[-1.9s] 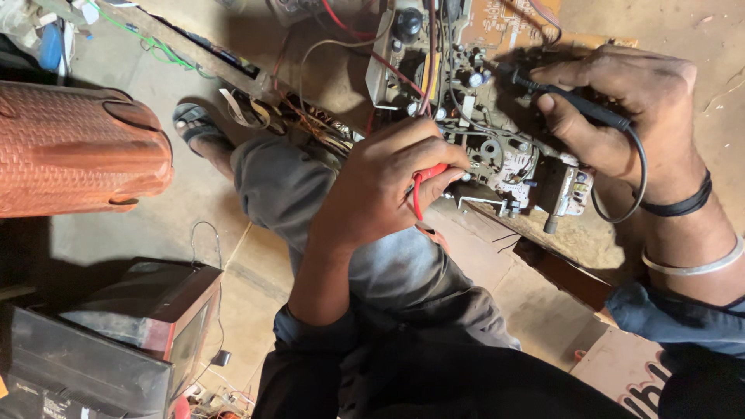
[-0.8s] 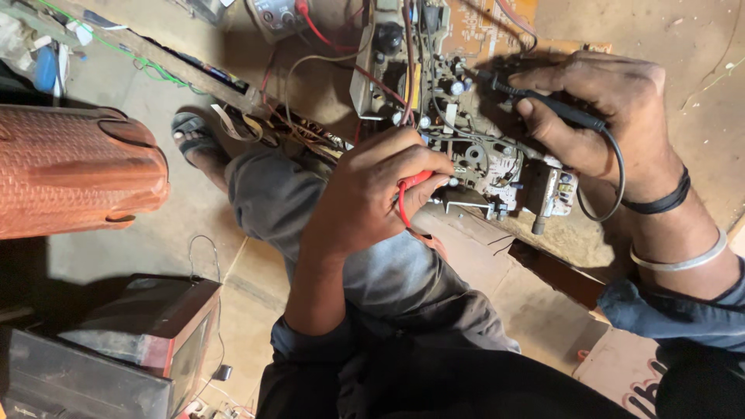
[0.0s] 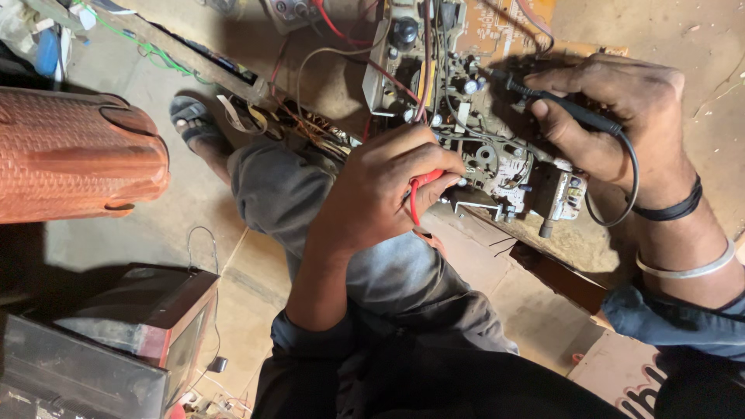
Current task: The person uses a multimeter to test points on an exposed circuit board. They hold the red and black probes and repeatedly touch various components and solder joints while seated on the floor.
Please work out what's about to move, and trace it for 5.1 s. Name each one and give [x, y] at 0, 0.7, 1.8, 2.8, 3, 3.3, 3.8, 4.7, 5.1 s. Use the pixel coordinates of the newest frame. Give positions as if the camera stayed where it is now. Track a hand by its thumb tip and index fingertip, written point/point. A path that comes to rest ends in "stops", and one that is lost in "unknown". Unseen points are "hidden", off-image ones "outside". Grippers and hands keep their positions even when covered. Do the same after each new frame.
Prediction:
black multimeter probe: [563, 105] [562, 104] [560, 104] [567, 102] [569, 101] [568, 100] [564, 98] [574, 118] [570, 116]
right hand: [540, 107]/[543, 80] [542, 110]/[545, 84] [540, 109]/[540, 85] [548, 102]/[551, 83] [541, 100]/[546, 81] [546, 99]/[543, 80] [546, 100]/[544, 82] [555, 112]/[551, 101] [550, 114]/[547, 101]

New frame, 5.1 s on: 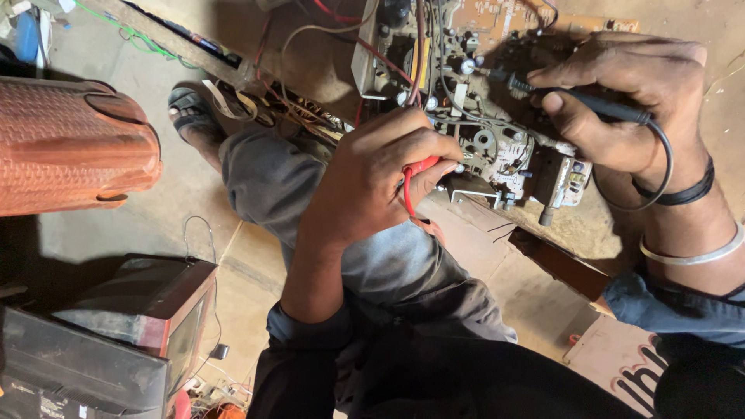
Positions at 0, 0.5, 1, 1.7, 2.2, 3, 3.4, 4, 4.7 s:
black multimeter probe: [577, 99] [577, 95] [588, 79] [592, 75] [595, 84] [585, 101] [587, 105] [584, 96] [581, 94]
right hand: [555, 97]/[552, 82] [561, 94]/[559, 69] [560, 92]/[563, 73] [560, 93]/[562, 74] [567, 87]/[564, 70] [567, 103]/[556, 84] [568, 108]/[557, 89] [553, 100]/[556, 84] [560, 97]/[557, 78]

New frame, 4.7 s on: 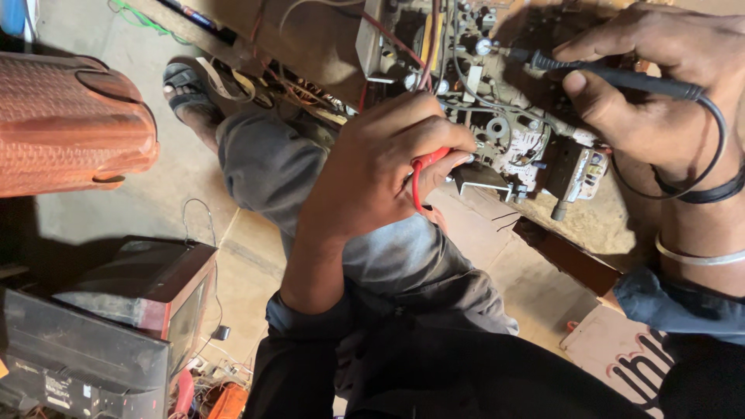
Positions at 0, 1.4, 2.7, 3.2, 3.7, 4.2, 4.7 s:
black multimeter probe: [608, 76] [618, 64] [619, 66] [606, 62] [591, 68] [579, 69] [608, 56]
right hand: [584, 78]/[582, 57] [585, 73]/[583, 52] [586, 73]/[583, 49] [580, 72]/[577, 48] [562, 79]/[565, 47] [556, 86]/[552, 54] [575, 62]/[574, 40]

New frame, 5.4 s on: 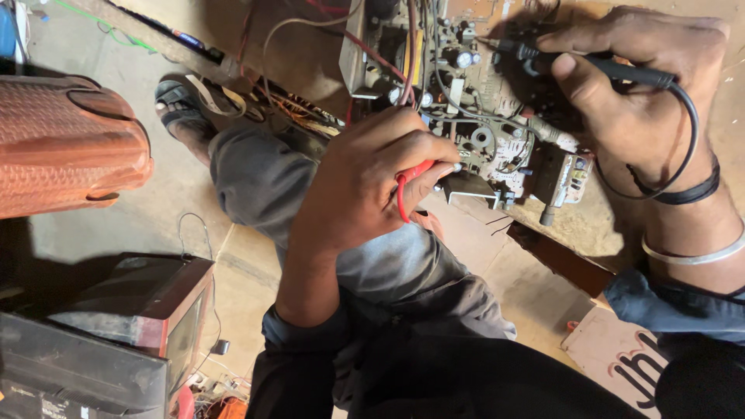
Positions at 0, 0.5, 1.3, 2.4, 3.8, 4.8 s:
black multimeter probe: [590, 65] [590, 72] [590, 69] [586, 80] [582, 92] [578, 96]
left hand: [441, 168]/[445, 160] [440, 175]/[447, 160] [448, 175]/[451, 157] [454, 175]/[455, 155] [445, 168]/[444, 158] [449, 168]/[445, 158]
right hand: [569, 70]/[563, 52] [566, 77]/[559, 59] [564, 71]/[558, 50] [561, 77]/[559, 59] [557, 91]/[550, 81] [548, 92]/[547, 81]

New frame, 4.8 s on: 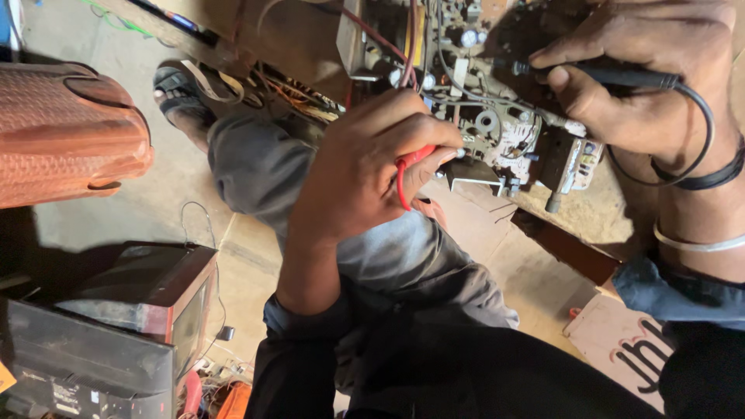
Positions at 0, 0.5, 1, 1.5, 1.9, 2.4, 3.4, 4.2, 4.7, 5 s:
black multimeter probe: [592, 73] [597, 66] [595, 69] [593, 67] [595, 70] [592, 66] [610, 61] [611, 57] [615, 43] [622, 30]
right hand: [560, 70]/[559, 58] [565, 64]/[561, 54] [564, 66]/[563, 55] [562, 64]/[560, 52] [562, 67]/[557, 59] [568, 68]/[560, 58] [588, 47]/[580, 37] [591, 42]/[583, 30] [594, 42]/[584, 29] [602, 41]/[591, 25]

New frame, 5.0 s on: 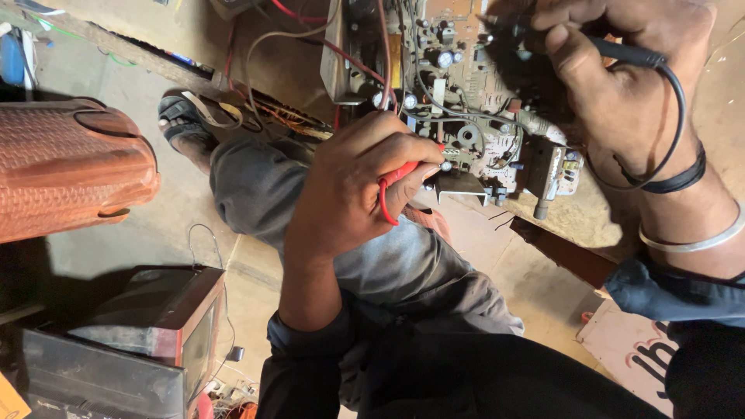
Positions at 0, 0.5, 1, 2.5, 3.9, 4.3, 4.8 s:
black multimeter probe: [588, 44] [580, 44] [568, 49] [565, 57] [588, 60] [588, 61] [590, 54]
right hand: [569, 55]/[559, 41] [567, 49]/[557, 33] [561, 56]/[553, 36] [549, 60]/[547, 45] [582, 62]/[566, 51] [578, 60]/[565, 48] [577, 56]/[571, 43]

